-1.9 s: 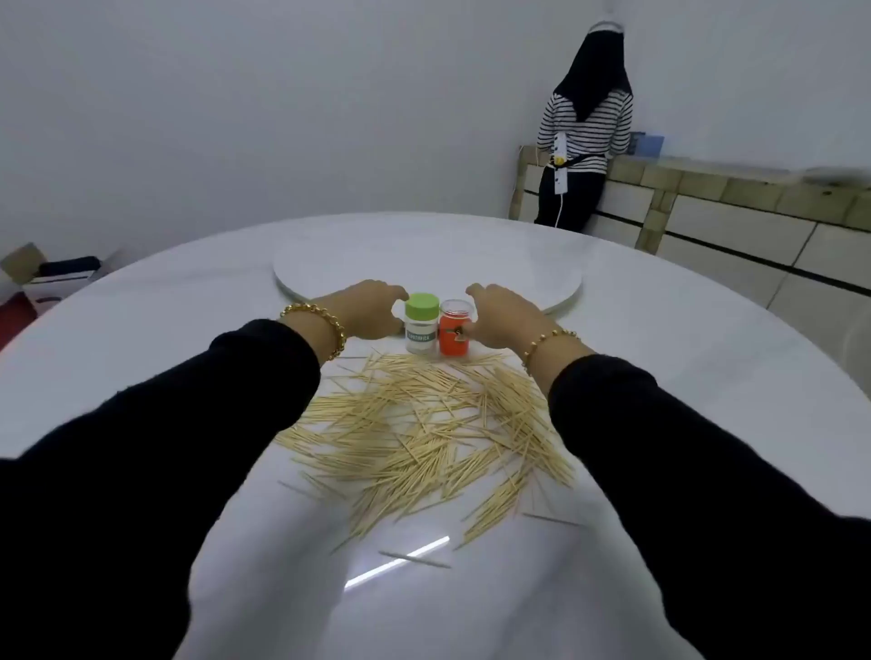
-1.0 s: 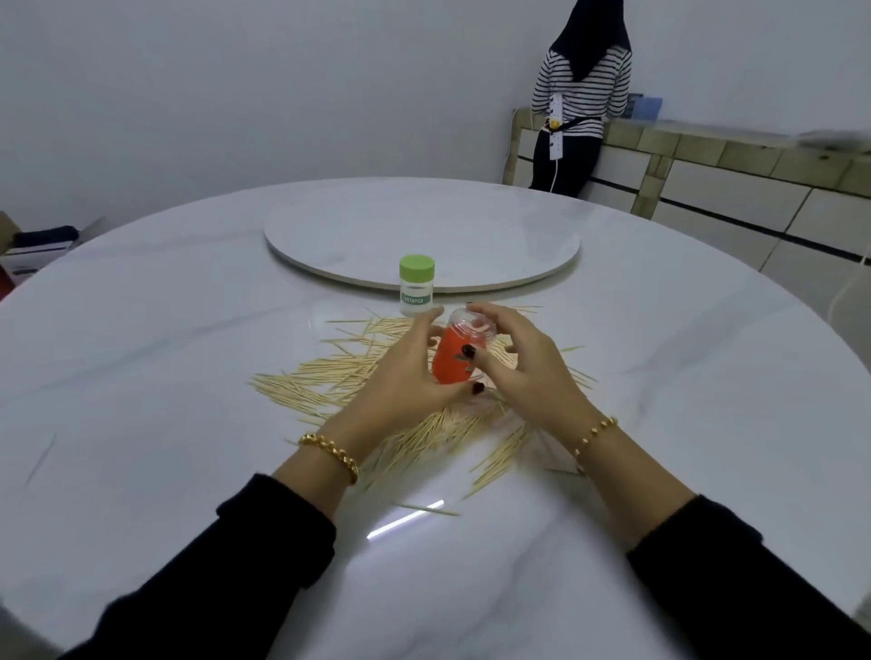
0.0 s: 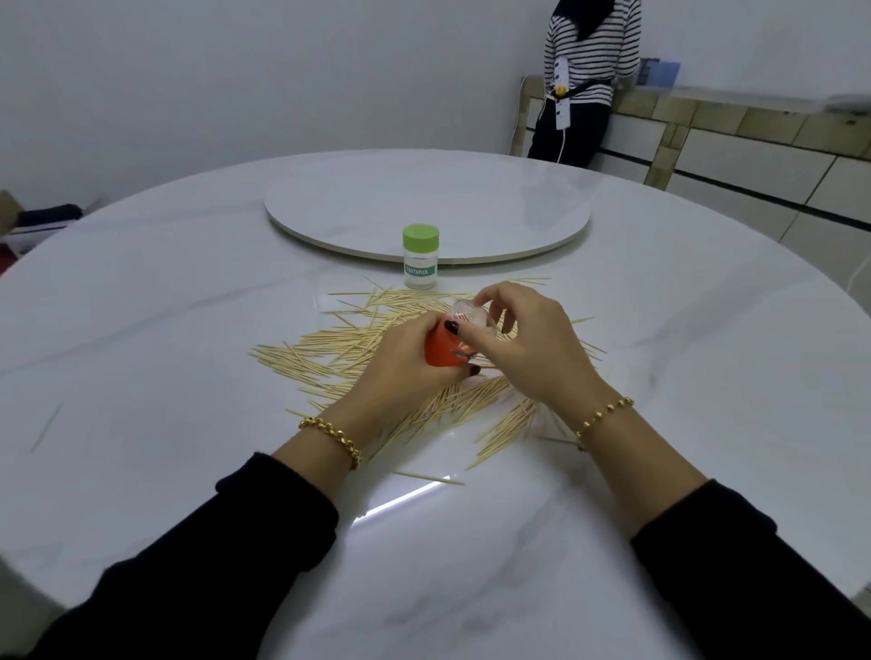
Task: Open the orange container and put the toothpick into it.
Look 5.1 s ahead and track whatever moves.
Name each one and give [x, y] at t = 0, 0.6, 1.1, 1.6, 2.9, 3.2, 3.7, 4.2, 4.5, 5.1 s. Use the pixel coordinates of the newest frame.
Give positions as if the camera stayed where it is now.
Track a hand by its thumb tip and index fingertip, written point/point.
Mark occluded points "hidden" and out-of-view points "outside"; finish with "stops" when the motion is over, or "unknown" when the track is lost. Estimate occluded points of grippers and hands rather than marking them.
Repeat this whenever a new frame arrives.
orange toothpick container: [445, 344] [453, 335] [449, 335] [447, 328] [415, 314] [420, 319] [426, 322] stops
clear plastic lid: [470, 316] [478, 311] [475, 310] [481, 300] [465, 265] stops
small bunch of toothpicks: hidden hidden hidden hidden hidden hidden hidden hidden [481, 328] [495, 277]
left hand: [481, 367]/[462, 324] [483, 360]/[472, 324] [480, 357]/[467, 318] [479, 354]/[466, 314] [440, 331]/[416, 290] [445, 336]/[424, 293] [448, 342]/[429, 293] stops
right hand: [456, 318]/[472, 308] [483, 327]/[467, 288] [464, 330]/[476, 288] [475, 323]/[470, 282] [481, 281]/[471, 247] [504, 296]/[496, 286] [497, 325]/[529, 348] [483, 316]/[497, 318] [491, 313]/[492, 320] [504, 279]/[493, 285]

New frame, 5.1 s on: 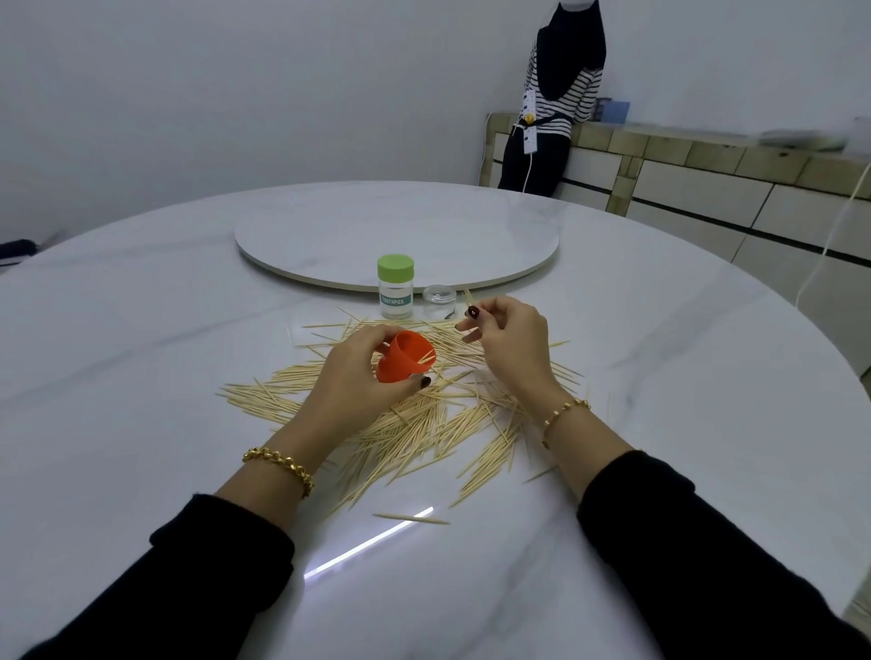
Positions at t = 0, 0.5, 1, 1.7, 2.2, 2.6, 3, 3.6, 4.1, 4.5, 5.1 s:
orange toothpick container: [406, 358] [406, 355] [417, 362] [423, 366] [427, 369] [414, 360] [409, 355] [406, 354] [398, 362] [396, 379] [390, 374]
small bunch of toothpicks: [471, 305] [428, 333] [433, 356] hidden hidden hidden hidden hidden hidden hidden hidden
left hand: [430, 377]/[408, 326] [428, 373]/[412, 328] [442, 382]/[422, 332] [448, 387]/[427, 336] [452, 389]/[431, 336] [438, 379]/[419, 331] [431, 372]/[414, 327] [426, 371]/[409, 325] [423, 381]/[399, 333] [420, 397]/[397, 347] [413, 390]/[392, 345]
right hand: [479, 307]/[469, 313] [439, 310]/[427, 309] [529, 334]/[510, 331] [521, 353]/[510, 338] [548, 361]/[548, 367] [475, 340]/[474, 351] [513, 307]/[513, 300] [480, 320]/[477, 337] [494, 323]/[486, 334] [499, 397]/[521, 370] [457, 370]/[491, 343]

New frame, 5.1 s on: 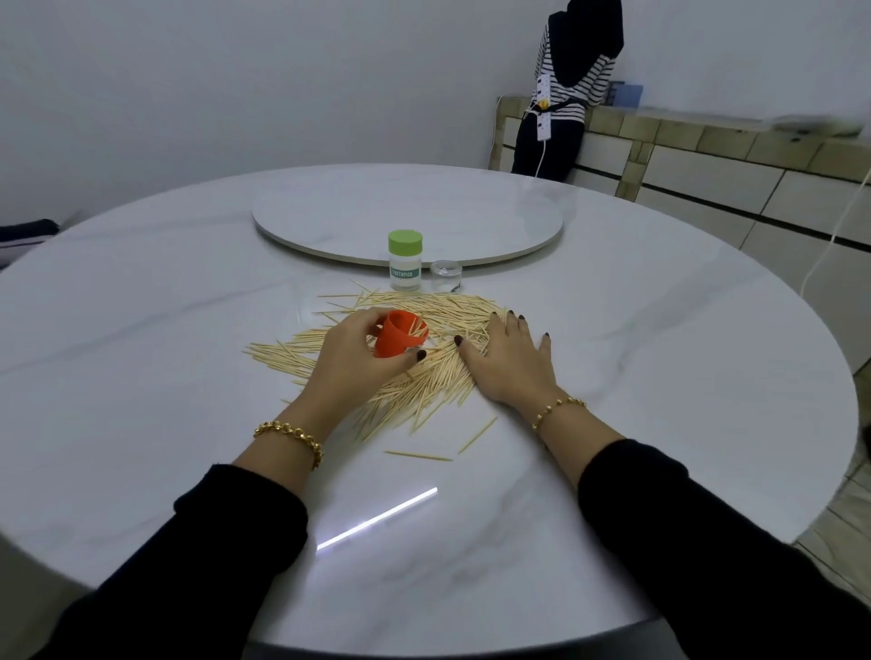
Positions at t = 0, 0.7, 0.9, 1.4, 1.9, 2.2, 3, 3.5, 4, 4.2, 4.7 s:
orange toothpick container: [400, 335] [339, 326] [309, 327] [292, 327] [233, 333] [239, 333] [268, 315] [268, 311] [263, 316] [250, 320] [279, 319]
pile of wooden toothpicks: [415, 365] [404, 359] [414, 350] [417, 346] [414, 341] [419, 341] [435, 338] [442, 333] [440, 337] stops
left hand: [421, 350]/[402, 309] [365, 339]/[339, 306] [331, 340]/[306, 306] [317, 337]/[285, 301] [257, 342]/[225, 309] [266, 342]/[229, 307] [290, 325]/[258, 289] [289, 319]/[260, 288] [287, 324]/[257, 291] [271, 328]/[246, 296] [302, 328]/[270, 292]
right hand: [462, 336]/[494, 314] [395, 330]/[390, 304] [347, 343]/[343, 316] [348, 343]/[342, 321] [263, 364]/[255, 340] [309, 341]/[296, 321] [347, 305]/[347, 294] [331, 302]/[334, 290] [303, 314]/[304, 292] [278, 333]/[275, 315] [358, 319]/[360, 308]

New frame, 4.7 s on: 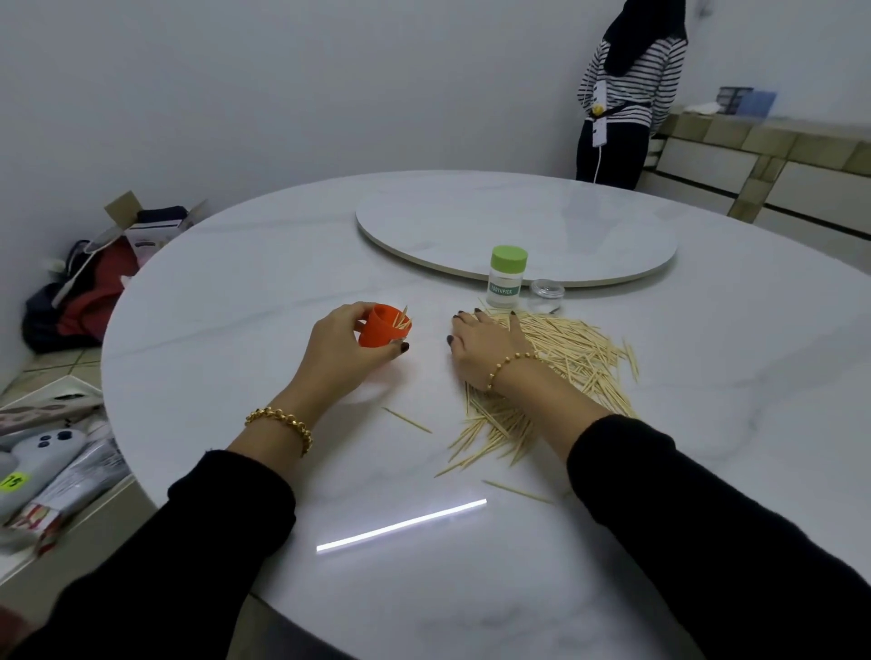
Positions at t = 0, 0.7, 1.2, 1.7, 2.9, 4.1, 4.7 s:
orange toothpick container: [384, 327] [350, 365] [410, 366] [449, 354] [491, 347] [495, 326] [503, 335]
pile of wooden toothpicks: [544, 370] [562, 415] [615, 452] [592, 396] [604, 384] [613, 359] [613, 359]
small bunch of toothpicks: hidden hidden hidden hidden hidden [559, 346] [584, 285]
left hand: [406, 339]/[378, 299] [373, 382]/[349, 338] [435, 384]/[412, 337] [469, 373]/[450, 325] [509, 366]/[489, 323] [516, 342]/[495, 302] [522, 352]/[505, 309]
right hand: [455, 334]/[456, 321] [429, 385]/[440, 348] [448, 436]/[485, 374] [497, 378]/[526, 336] [542, 379]/[574, 333] [574, 344]/[561, 341] [582, 304]/[580, 297]

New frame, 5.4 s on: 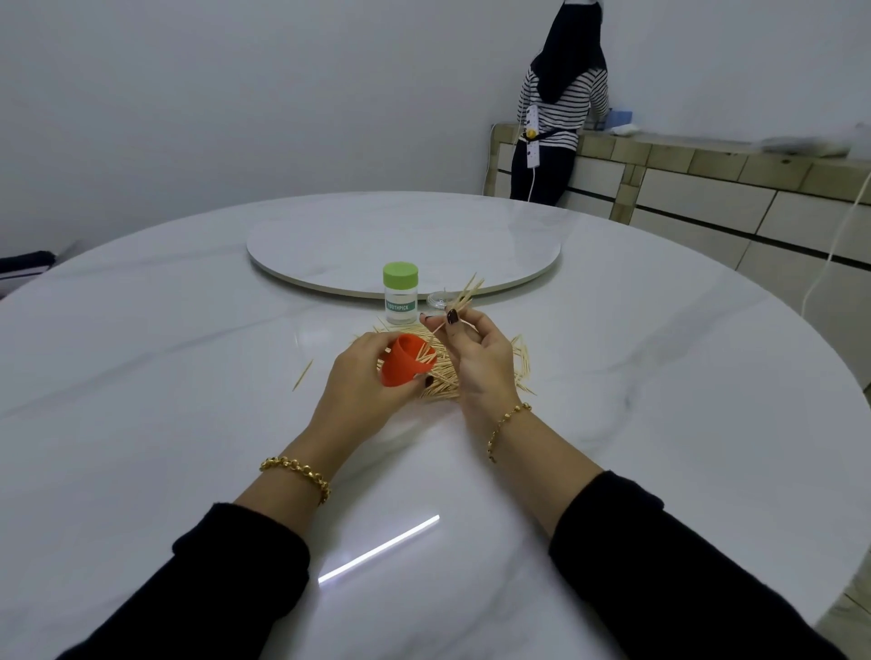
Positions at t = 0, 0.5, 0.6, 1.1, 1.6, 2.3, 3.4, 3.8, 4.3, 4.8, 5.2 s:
orange toothpick container: [406, 359] [402, 357] [401, 358] [401, 358] [411, 362] [403, 352] [403, 343] [400, 336] [405, 341] [401, 340] [387, 332]
small bunch of toothpicks: [459, 303] [444, 330] [442, 332] [426, 349] hidden hidden hidden hidden hidden hidden hidden
small bunch of toothpicks: hidden hidden hidden hidden hidden hidden [473, 338] [465, 320] [454, 285] [430, 325] hidden
left hand: [425, 377]/[409, 332] [420, 374]/[404, 334] [420, 374]/[404, 333] [420, 374]/[406, 333] [429, 383]/[420, 335] [427, 370]/[411, 328] [426, 359]/[408, 319] [421, 353]/[404, 312] [431, 357]/[414, 315] [424, 355]/[410, 314] [410, 345]/[390, 307]
right hand: [444, 317]/[448, 312] [441, 326]/[425, 331] [443, 325]/[422, 332] [434, 327]/[424, 311] [427, 335]/[418, 312] [436, 327]/[421, 301] [481, 332]/[480, 335] [484, 317]/[475, 323] [460, 278]/[449, 281] [441, 289]/[427, 287] [435, 303]/[415, 289]

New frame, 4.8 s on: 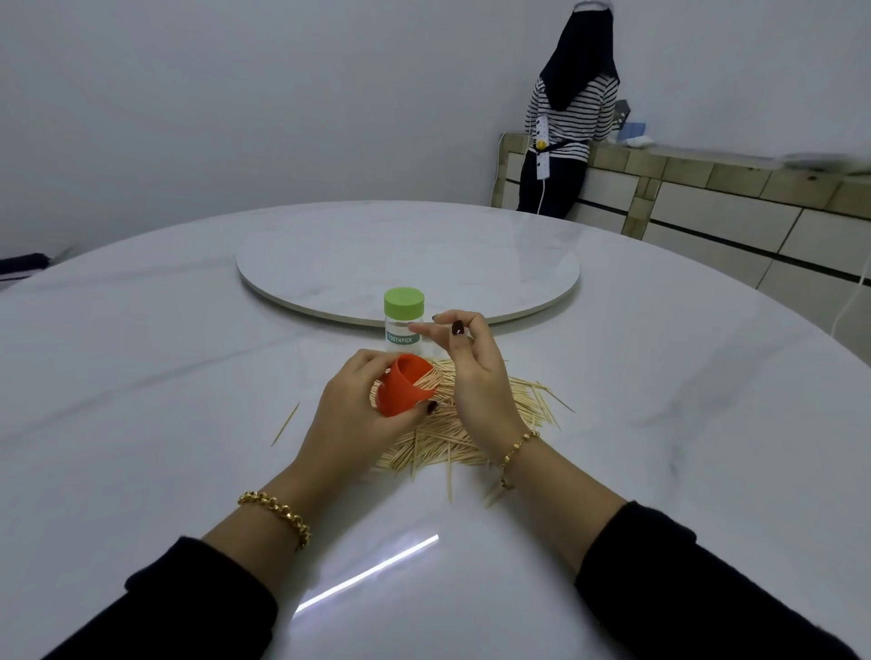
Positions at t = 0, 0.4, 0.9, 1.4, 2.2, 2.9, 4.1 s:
orange toothpick container: [403, 385] [386, 376] [279, 374] [251, 374] [269, 382] [260, 401] [335, 394]
pile of wooden toothpicks: [449, 419] [449, 419] [445, 419] [444, 418] [443, 420] [438, 435] [442, 418]
left hand: [430, 404]/[414, 354] [413, 392]/[391, 345] [307, 393]/[281, 344] [279, 392]/[252, 343] [295, 401]/[270, 352] [290, 422]/[260, 373] [361, 410]/[333, 363]
right hand: [452, 327]/[435, 325] [445, 343]/[421, 326] [360, 381]/[345, 368] [317, 424]/[299, 422] [362, 418]/[348, 407] [328, 471]/[350, 422] [431, 365]/[419, 373]

